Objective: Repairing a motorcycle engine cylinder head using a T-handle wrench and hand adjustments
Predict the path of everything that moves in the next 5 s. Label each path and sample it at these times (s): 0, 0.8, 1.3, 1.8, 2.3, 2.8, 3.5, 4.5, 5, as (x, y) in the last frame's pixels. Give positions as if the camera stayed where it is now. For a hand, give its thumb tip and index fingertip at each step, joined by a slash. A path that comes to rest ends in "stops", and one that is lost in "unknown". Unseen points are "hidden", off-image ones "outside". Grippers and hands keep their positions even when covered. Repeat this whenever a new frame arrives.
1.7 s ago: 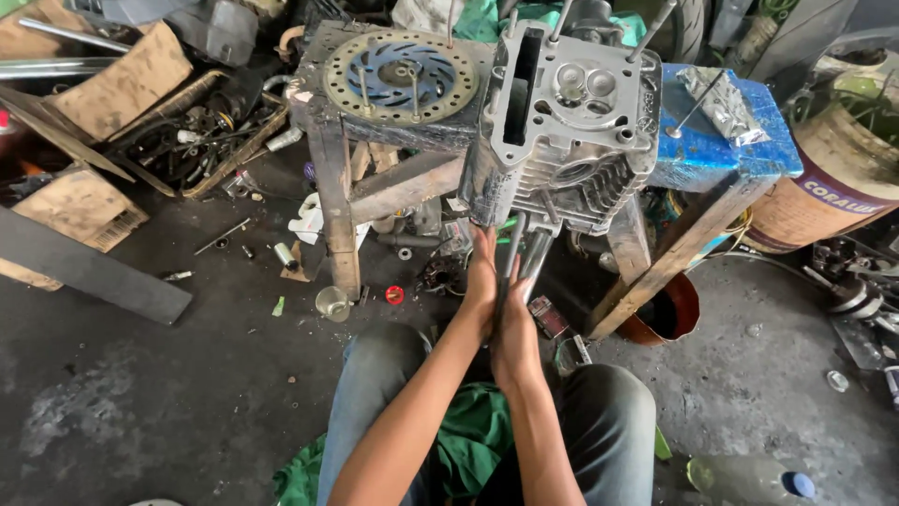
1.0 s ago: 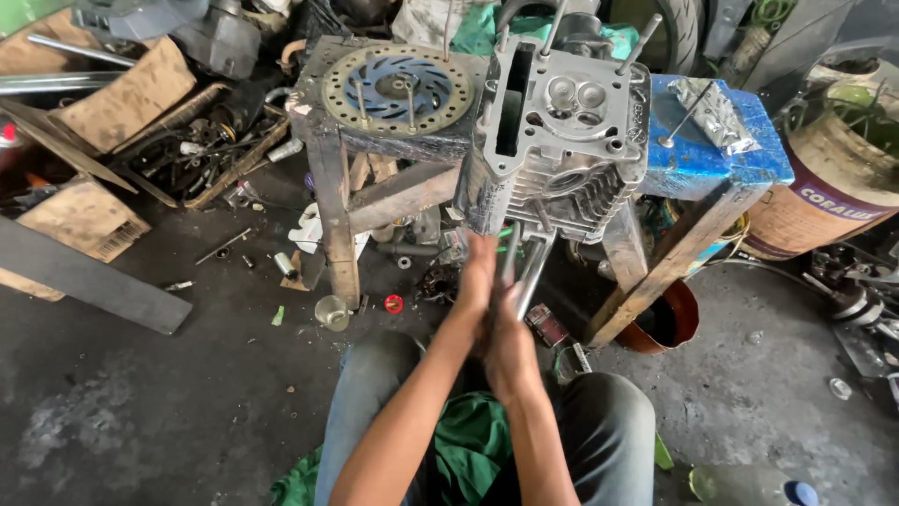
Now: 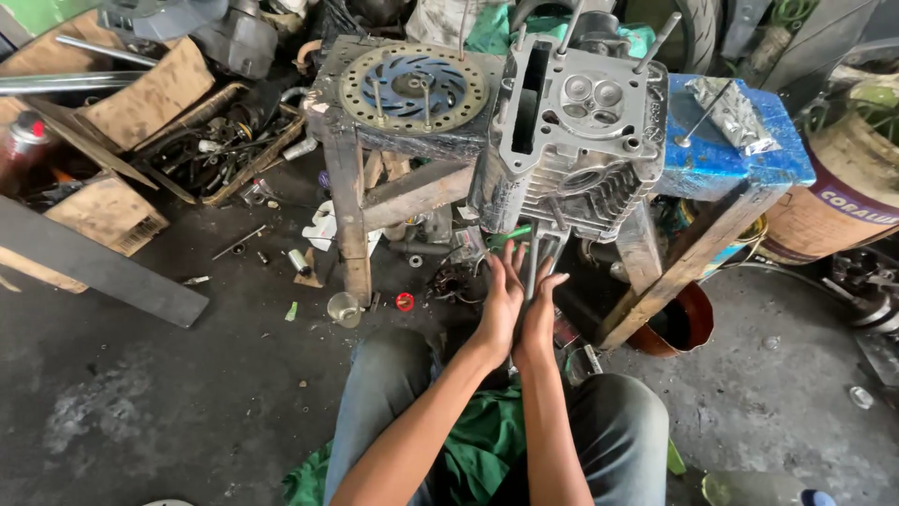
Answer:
gray rubber hose: (530, 285) (522, 280) (518, 282) (531, 288) (518, 283) (521, 288) (509, 281) (535, 293) (516, 288)
left hand: (485, 258)/(506, 242) (481, 247)/(504, 228) (471, 249)/(489, 237) (497, 271)/(510, 252) (459, 249)/(479, 231) (464, 246)/(480, 230) (462, 244)/(479, 226) (481, 258)/(499, 239) (473, 249)/(493, 232)
right hand: (563, 275)/(543, 259) (552, 293)/(538, 260) (547, 289)/(532, 259) (540, 296)/(529, 265) (556, 298)/(532, 266) (559, 269)/(544, 254) (540, 296)/(524, 268) (565, 280)/(546, 264) (546, 298)/(519, 268)

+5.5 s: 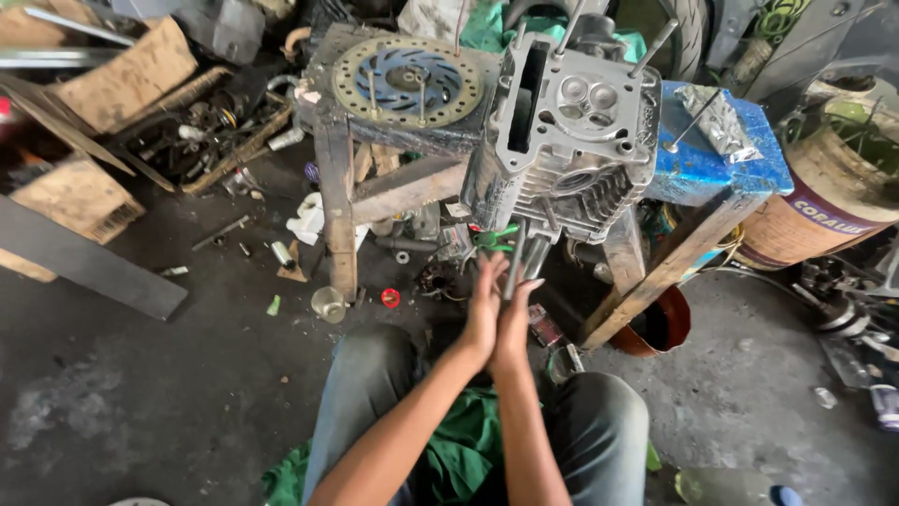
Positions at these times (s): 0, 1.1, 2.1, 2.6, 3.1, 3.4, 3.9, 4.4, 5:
left hand: (490, 261)/(507, 245) (468, 245)/(492, 230) (487, 246)/(501, 229) (469, 254)/(488, 244) (459, 237)/(483, 227) (466, 245)/(493, 232) (474, 239)/(510, 223) (471, 256)/(496, 237) (460, 236)/(489, 214)
right hand: (543, 260)/(521, 245) (534, 268)/(500, 261) (534, 260)/(501, 259) (538, 268)/(518, 266) (529, 262)/(498, 260) (534, 255)/(506, 265) (525, 282)/(497, 269) (549, 267)/(509, 263) (523, 263)/(493, 276)

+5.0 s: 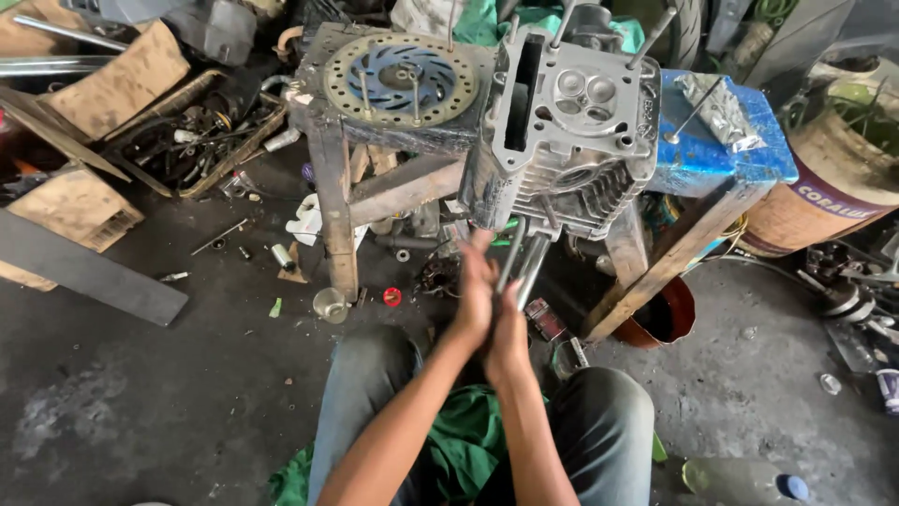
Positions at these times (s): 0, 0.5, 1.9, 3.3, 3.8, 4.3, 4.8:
gray rubber hose: (503, 278) (521, 289) (520, 293) (512, 293) (519, 292) (501, 286) (515, 293)
left hand: (457, 244)/(486, 221) (458, 235)/(486, 210) (496, 271)/(519, 248) (476, 262)/(518, 249) (482, 264)/(520, 248) (462, 234)/(491, 220) (476, 269)/(501, 249)
right hand: (521, 269)/(492, 282) (524, 270)/(520, 266) (526, 270)/(493, 271) (538, 261)/(520, 242) (544, 284)/(520, 259) (529, 294)/(501, 264) (542, 271)/(511, 267)

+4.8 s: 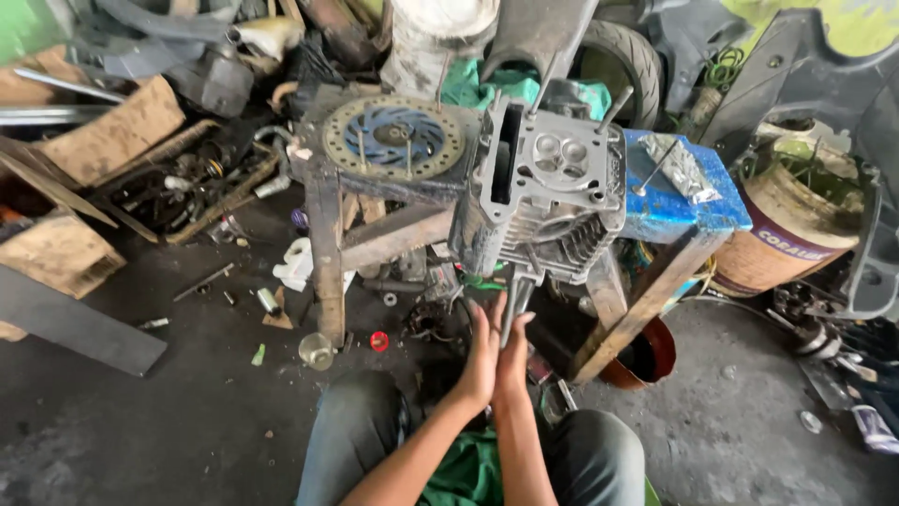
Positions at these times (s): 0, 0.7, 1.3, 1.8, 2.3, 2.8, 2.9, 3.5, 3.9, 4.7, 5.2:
gray rubber hose: (506, 329) (505, 322) (491, 312) (505, 322) (507, 323) (495, 318) (503, 323) (495, 315) (492, 312) (498, 317) (516, 331)
left hand: (469, 306)/(491, 286) (471, 309)/(490, 289) (459, 282)/(484, 266) (458, 283)/(476, 273) (467, 290)/(487, 277) (457, 267)/(487, 256) (468, 290)/(499, 275) (460, 274)/(488, 262) (454, 272)/(483, 261) (474, 282)/(501, 270) (508, 290)/(516, 276)
right hand: (531, 308)/(501, 304) (509, 308)/(503, 305) (513, 309)/(485, 314) (530, 311)/(501, 300) (532, 306)/(507, 303) (521, 325)/(494, 308) (515, 314)/(490, 308) (523, 303)/(495, 298) (524, 308)/(492, 293) (517, 308)/(485, 302) (529, 305)/(494, 308)

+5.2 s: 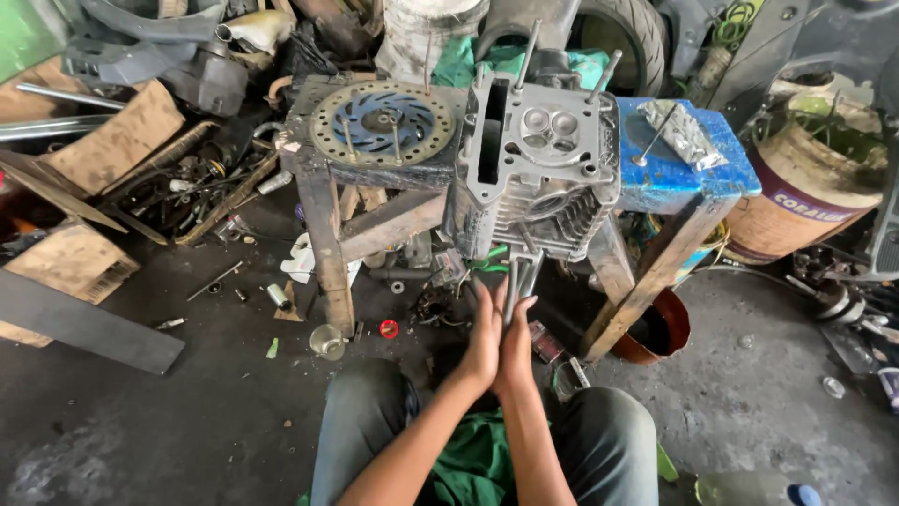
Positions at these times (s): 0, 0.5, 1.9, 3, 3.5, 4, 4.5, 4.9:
gray rubber hose: (508, 312) (485, 301) (486, 299) (479, 290) (448, 308) (473, 320) (476, 296) (467, 305)
left hand: (496, 272)/(507, 257) (453, 252)/(487, 248) (455, 285)/(481, 279) (447, 274)/(454, 262) (564, 216)/(576, 91) (538, 193)/(554, 77) (549, 185)/(591, 87) (543, 190)/(543, 120)
right hand: (521, 285)/(489, 289) (515, 300)/(499, 287) (514, 286)/(496, 279) (500, 293)/(478, 280) (481, 254)/(497, 242) (486, 245)/(488, 248) (490, 250)/(490, 265) (497, 249)/(496, 242)

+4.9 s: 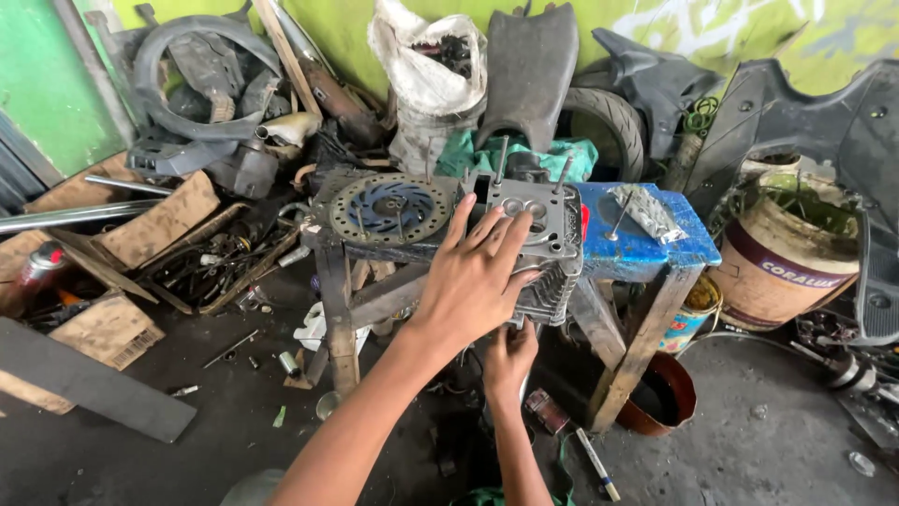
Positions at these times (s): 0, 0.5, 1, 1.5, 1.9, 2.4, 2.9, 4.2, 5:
gray rubber hose: (476, 375) (464, 386) (467, 399) (444, 452) (428, 491) (430, 466) (432, 464) (432, 464) hidden
metal engine valve: (621, 216) (621, 216) (621, 216) (621, 216) (621, 216) (621, 216) hidden (488, 457) (489, 450)
left hand: (533, 271)/(528, 215) (533, 270)/(515, 218) (533, 268)/(513, 204) (446, 418)/(431, 389) (410, 452)/(402, 456) outside/(472, 503) (507, 487)/outside (488, 472)/(498, 469) (489, 462)/(497, 454)
right hand: (502, 322)/(500, 315) (500, 321)/(509, 326) (472, 405)/(457, 406) outside/(448, 500) (473, 471)/(474, 477) (679, 330)/(680, 323) (645, 287)/(638, 299) (524, 448)/(526, 433) (524, 446)/(536, 434)

